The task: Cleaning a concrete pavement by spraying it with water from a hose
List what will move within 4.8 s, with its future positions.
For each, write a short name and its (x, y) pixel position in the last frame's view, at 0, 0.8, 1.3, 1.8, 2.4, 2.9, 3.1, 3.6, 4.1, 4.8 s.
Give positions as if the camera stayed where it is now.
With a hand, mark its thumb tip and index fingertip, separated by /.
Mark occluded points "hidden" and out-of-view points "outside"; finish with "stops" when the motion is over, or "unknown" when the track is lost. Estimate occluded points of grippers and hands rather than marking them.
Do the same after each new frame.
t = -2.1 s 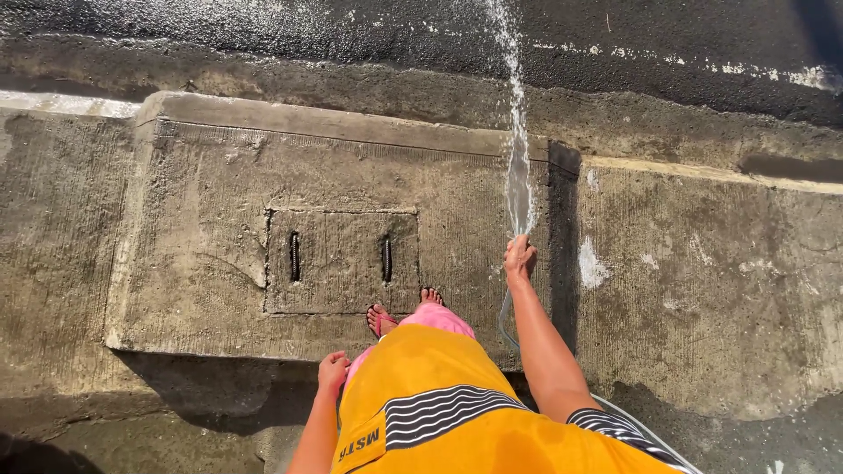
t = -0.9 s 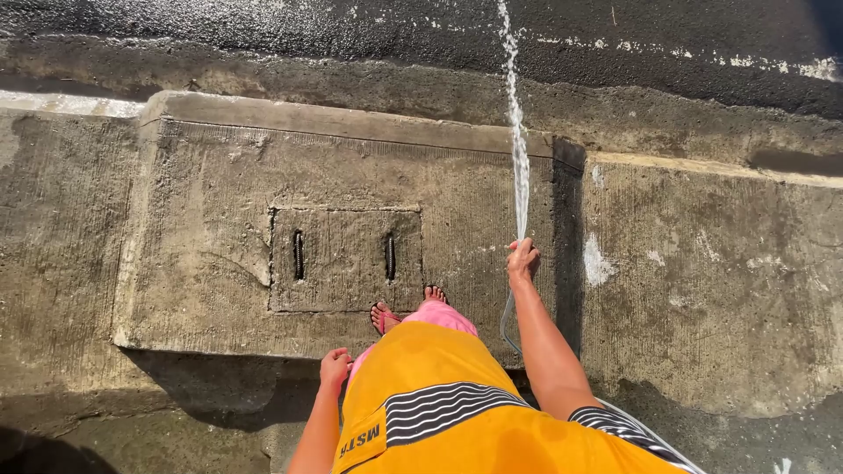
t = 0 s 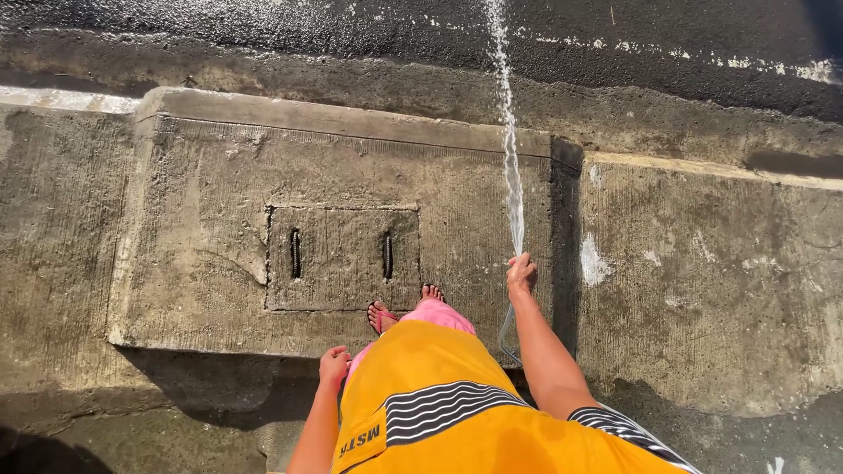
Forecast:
thin pale water hose: (503, 332) (507, 334) (506, 334) (504, 332) (511, 326) (522, 319) (523, 315) (606, 374) (608, 375) (598, 367)
left hand: (353, 349)/(349, 341) (354, 350)/(352, 342) (354, 349)/(351, 342) (352, 349)/(349, 341) (358, 350)/(353, 342) (361, 342)/(363, 338) (379, 307)/(378, 300) (510, 298)/(498, 274) (520, 284)/(521, 282) (521, 282)/(523, 280)
right hand: (525, 255)/(510, 265) (513, 256)/(501, 266) (516, 255)/(503, 265) (535, 252)/(520, 259) (554, 248)/(536, 252) (558, 246)/(549, 249) (560, 237)/(542, 241) (537, 220)/(526, 221) (536, 219)/(537, 217) (527, 222)/(526, 208)

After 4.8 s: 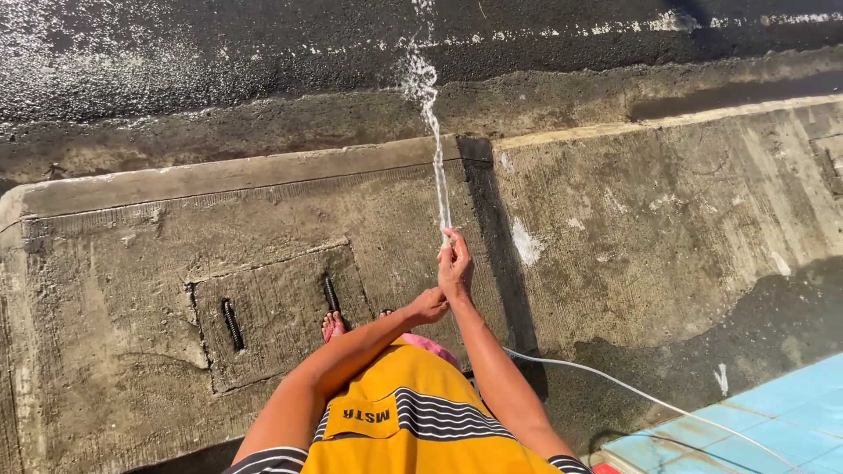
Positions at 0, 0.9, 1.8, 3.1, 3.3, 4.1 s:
left hand: (459, 297)/(461, 293) (246, 349)/(249, 347) (287, 326)/(285, 330) (283, 340)/(284, 342) (284, 335)/(288, 336) (290, 339)/(293, 338)
right hand: (447, 241)/(443, 228) (462, 242)/(458, 230) (462, 253)/(460, 238) (460, 260)/(458, 247) (459, 259)/(457, 245) (430, 251)/(425, 239)

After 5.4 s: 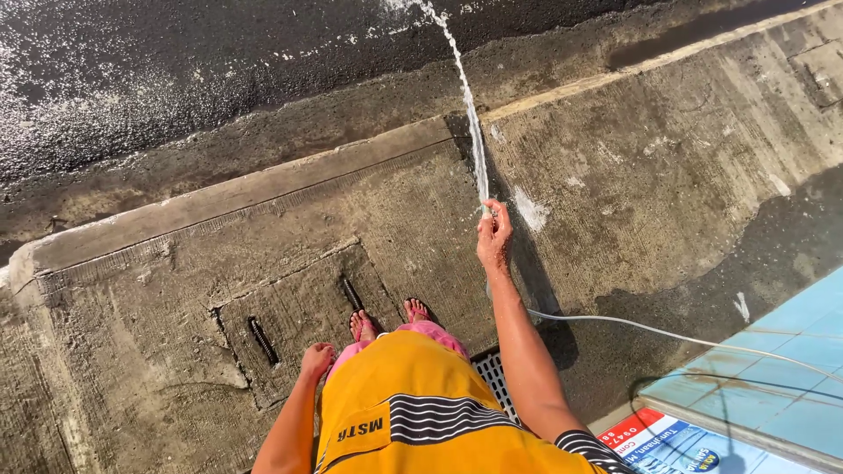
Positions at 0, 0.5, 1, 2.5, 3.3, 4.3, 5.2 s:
left hand: (336, 341)/(338, 339) (335, 340)/(336, 340) (337, 339)/(339, 339) (443, 263)/(444, 254) (445, 266)/(444, 254) (408, 281)/(405, 276) (325, 337)/(329, 338)
right hand: (488, 212)/(484, 200) (504, 207)/(500, 195) (499, 209)/(496, 198) (422, 222)/(421, 207) (430, 218)/(430, 208) (471, 225)/(460, 232) (478, 226)/(466, 230)

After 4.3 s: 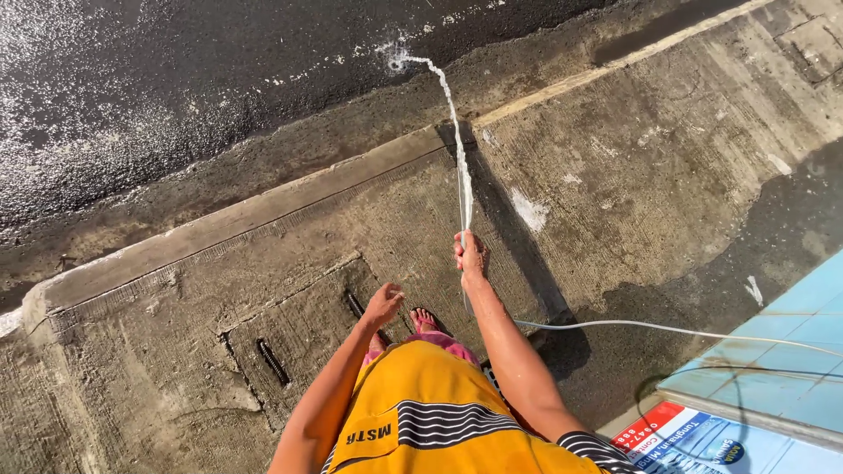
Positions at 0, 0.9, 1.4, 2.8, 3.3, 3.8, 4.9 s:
thin pale water hose: (580, 325) (582, 311) (579, 308) (581, 310) (582, 321) stops
left hand: (408, 289)/(405, 285) (330, 352)/(334, 353) (339, 343)/(337, 340) (334, 350)/(334, 350) (330, 350)/(332, 351) (333, 351)/(334, 350) (337, 351)/(337, 350)
right hand: (465, 229)/(455, 237) (470, 229)/(460, 235) (476, 234)/(467, 239) (488, 232)/(478, 235) (489, 247)/(479, 253) (495, 252)/(486, 255) (504, 252)/(494, 256)

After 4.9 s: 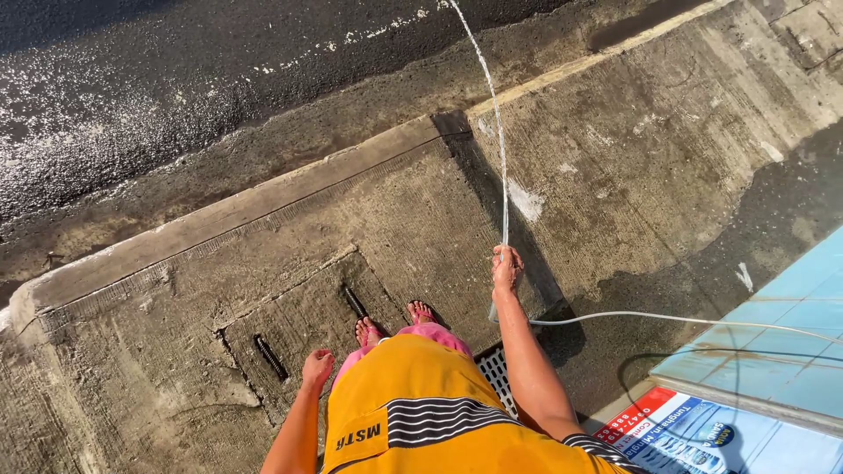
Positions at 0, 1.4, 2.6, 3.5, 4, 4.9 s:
thin pale water hose: (585, 316) (626, 303) (626, 325) (629, 256) (573, 270) (568, 246)
left hand: (338, 347)/(337, 346) (333, 359)/(341, 356) (327, 338)/(330, 344) (352, 259)/(352, 265) (323, 208)/(323, 212) (298, 223)/(301, 229)
right hand: (505, 245)/(494, 250) (523, 224)/(511, 230) (538, 262)/(525, 264) (519, 213)/(505, 220) (459, 224)/(451, 230) (469, 207)/(462, 212)

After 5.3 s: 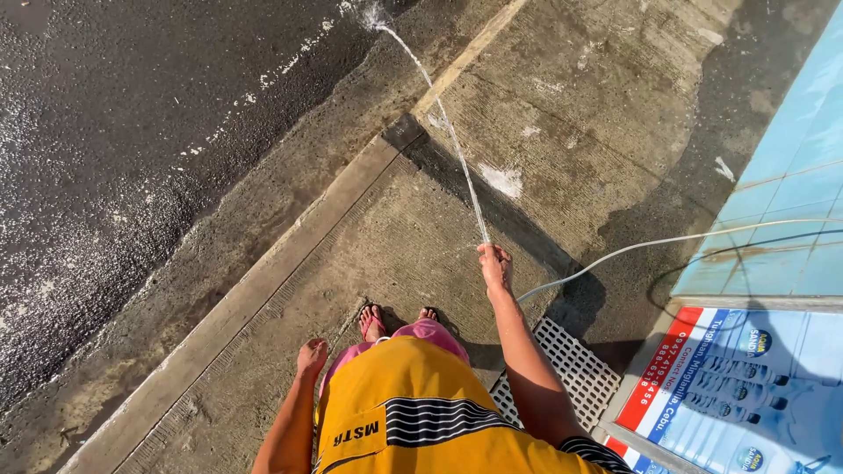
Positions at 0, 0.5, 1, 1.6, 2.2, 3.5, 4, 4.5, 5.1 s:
thin pale water hose: (595, 262) (599, 266) (602, 259) (611, 259) (623, 248) (612, 264) (598, 264) (586, 263) (585, 270)
right hand: (484, 243)/(476, 249) (496, 240)/(486, 247) (502, 238)/(494, 243) (517, 234)/(507, 238) (528, 227)/(519, 231) (487, 267)/(482, 269) (480, 265)/(475, 271) (476, 260)/(471, 268) (453, 273)/(450, 278)

